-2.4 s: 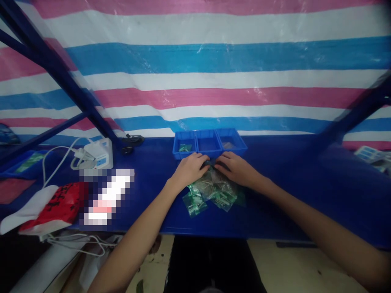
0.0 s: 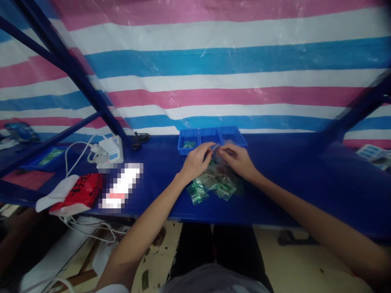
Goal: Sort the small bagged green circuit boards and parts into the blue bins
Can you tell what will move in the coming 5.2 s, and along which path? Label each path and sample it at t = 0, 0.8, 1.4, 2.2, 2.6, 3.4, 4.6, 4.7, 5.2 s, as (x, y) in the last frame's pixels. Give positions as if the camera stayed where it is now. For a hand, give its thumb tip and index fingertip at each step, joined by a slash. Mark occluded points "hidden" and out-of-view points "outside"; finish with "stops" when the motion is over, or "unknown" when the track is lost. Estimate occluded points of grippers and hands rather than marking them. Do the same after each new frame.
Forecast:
small clear bag of parts: (216, 150) (217, 149) (229, 142) (229, 142) (229, 142) hidden hidden hidden hidden
small clear bag of parts: hidden hidden hidden hidden (215, 158) (220, 153) (217, 151) (216, 151) (220, 147)
left hand: (211, 153)/(216, 146) (212, 153)/(215, 144) (210, 154)/(214, 151) (210, 160)/(210, 158) (212, 160)/(212, 157) (212, 156)/(218, 151) (213, 154)/(216, 149) (212, 153)/(216, 149) (210, 153)/(218, 147)
right hand: (219, 152)/(218, 153) (222, 150)/(220, 150) (237, 140)/(235, 136) (218, 160)/(214, 158) (220, 158)/(215, 154) (222, 149)/(222, 148) (221, 151)/(218, 150) (220, 152)/(217, 151) (225, 146)/(227, 141)

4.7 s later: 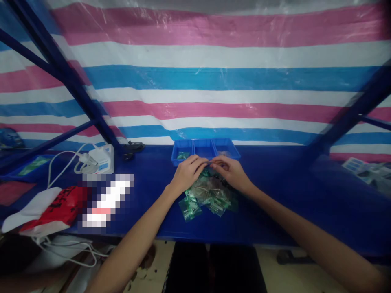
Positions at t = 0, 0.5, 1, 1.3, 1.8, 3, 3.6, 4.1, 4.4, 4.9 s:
small clear bag of parts: (210, 164) (214, 160) (223, 153) stops
bagged green circuit board: hidden hidden hidden (203, 172) (205, 172) (209, 163) (209, 161) (208, 160) (210, 163) (195, 153)
left hand: (206, 166)/(209, 161) (203, 166)/(211, 159) (197, 162)/(202, 158) (197, 169)/(202, 167) (199, 171)/(204, 170) (202, 161)/(203, 154) (203, 166)/(211, 160) (205, 164)/(207, 153) (211, 173)/(214, 157) (190, 156)/(196, 151)
right hand: (213, 165)/(211, 164) (218, 159)/(220, 153) (233, 150)/(231, 146) (215, 169)/(212, 169) (212, 175)/(209, 176) (212, 168)/(210, 166) (213, 166)/(211, 156) (213, 166)/(215, 170) (213, 168)/(212, 170) (215, 165)/(210, 158)

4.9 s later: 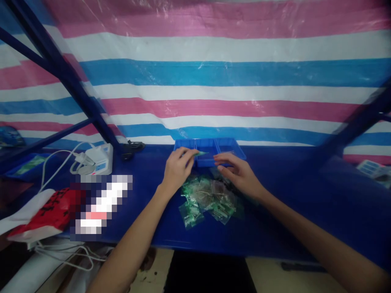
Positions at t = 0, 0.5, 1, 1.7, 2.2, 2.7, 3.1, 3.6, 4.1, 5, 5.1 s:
bagged green circuit board: (198, 154) (186, 155) (189, 154) (185, 156) stops
small clear bag of parts: hidden hidden hidden (211, 178) (208, 172) (214, 163) (211, 170) (215, 170) (213, 167) (228, 156) (229, 155)
left hand: (192, 157)/(198, 151) (182, 156)/(184, 157) (189, 158)/(191, 158) (210, 181)/(206, 182) (210, 168)/(208, 168) (213, 173)/(215, 171) (211, 169)/(212, 169) (213, 175)/(215, 165) (209, 169)/(213, 159) (208, 169)/(211, 166) (208, 170)/(212, 165)
right hand: (219, 167)/(214, 159) (220, 166)/(217, 166) (219, 171)/(216, 172) (218, 179)/(215, 179) (211, 176)/(211, 177) (217, 166)/(219, 173) (215, 171)/(214, 168) (216, 167)/(218, 171) (217, 169)/(213, 168) (230, 163)/(227, 163) (228, 172)/(226, 172)

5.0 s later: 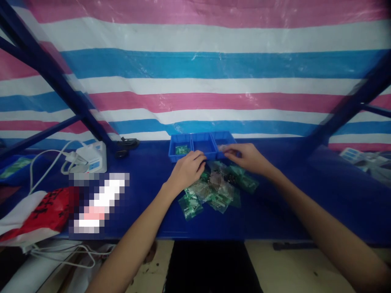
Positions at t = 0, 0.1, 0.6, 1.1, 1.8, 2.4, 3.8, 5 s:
small black part: hidden hidden hidden hidden (218, 163) (215, 157) (211, 159) (210, 160)
right hand: (226, 156)/(223, 155) (224, 165)/(222, 165) (233, 177)/(231, 179) (234, 178)/(230, 181) (222, 165)/(221, 169) (218, 158)/(213, 157) (213, 162)/(213, 163) (213, 163)/(212, 165)

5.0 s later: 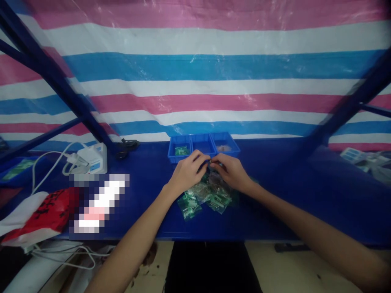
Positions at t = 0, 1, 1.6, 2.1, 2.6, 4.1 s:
small black part: (209, 161) (196, 146) (195, 149) stops
left hand: (207, 164)/(210, 159) (195, 150)/(195, 140) (194, 155)/(198, 154) (193, 154)/(198, 154) (193, 154)/(198, 154) (205, 168)/(212, 165)
right hand: (212, 164)/(211, 166) (224, 155)/(215, 150) (224, 155)/(213, 152) (223, 156)/(213, 152) (223, 157)/(213, 152) (216, 167)/(211, 167)

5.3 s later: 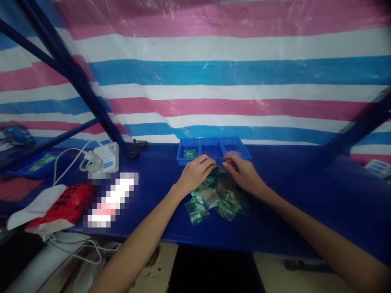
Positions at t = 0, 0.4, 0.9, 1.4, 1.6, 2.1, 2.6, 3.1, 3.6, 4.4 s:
small clear bag of parts: (219, 165) (217, 167) (220, 163) (218, 162) (218, 165) (217, 167) (220, 165) (227, 149) (231, 153) (231, 153)
left hand: (214, 166)/(216, 165) (215, 166)/(216, 162) (212, 169)/(220, 158) (215, 169)/(217, 162) (214, 168)/(217, 164) (214, 165)/(216, 163) (217, 171)/(223, 162) (212, 166)/(217, 157) (209, 167)/(213, 165) (211, 174)/(214, 170)
right hand: (223, 163)/(221, 163) (221, 168)/(219, 168) (223, 165)/(221, 157) (222, 165)/(222, 161) (221, 166)/(221, 164) (220, 166)/(221, 172) (222, 163)/(219, 168) (237, 150)/(232, 150) (233, 159)/(229, 159) (227, 167)/(222, 169)

